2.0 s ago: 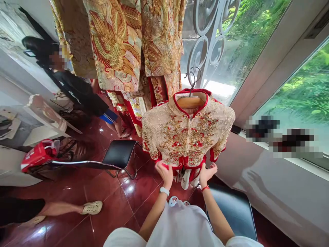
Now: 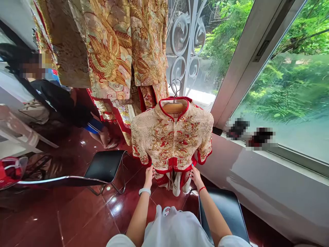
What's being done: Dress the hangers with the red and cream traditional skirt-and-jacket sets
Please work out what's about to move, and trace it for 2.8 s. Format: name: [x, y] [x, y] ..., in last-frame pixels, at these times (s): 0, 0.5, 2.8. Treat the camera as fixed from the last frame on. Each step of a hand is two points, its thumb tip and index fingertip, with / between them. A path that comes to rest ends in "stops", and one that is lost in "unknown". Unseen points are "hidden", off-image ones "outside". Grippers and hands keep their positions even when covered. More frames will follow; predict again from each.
left hand: [153, 166]/[153, 168] [154, 169]/[151, 170] [158, 138]/[146, 128]
right hand: [191, 165]/[191, 169] [189, 163]/[193, 165] [191, 150]/[207, 141]

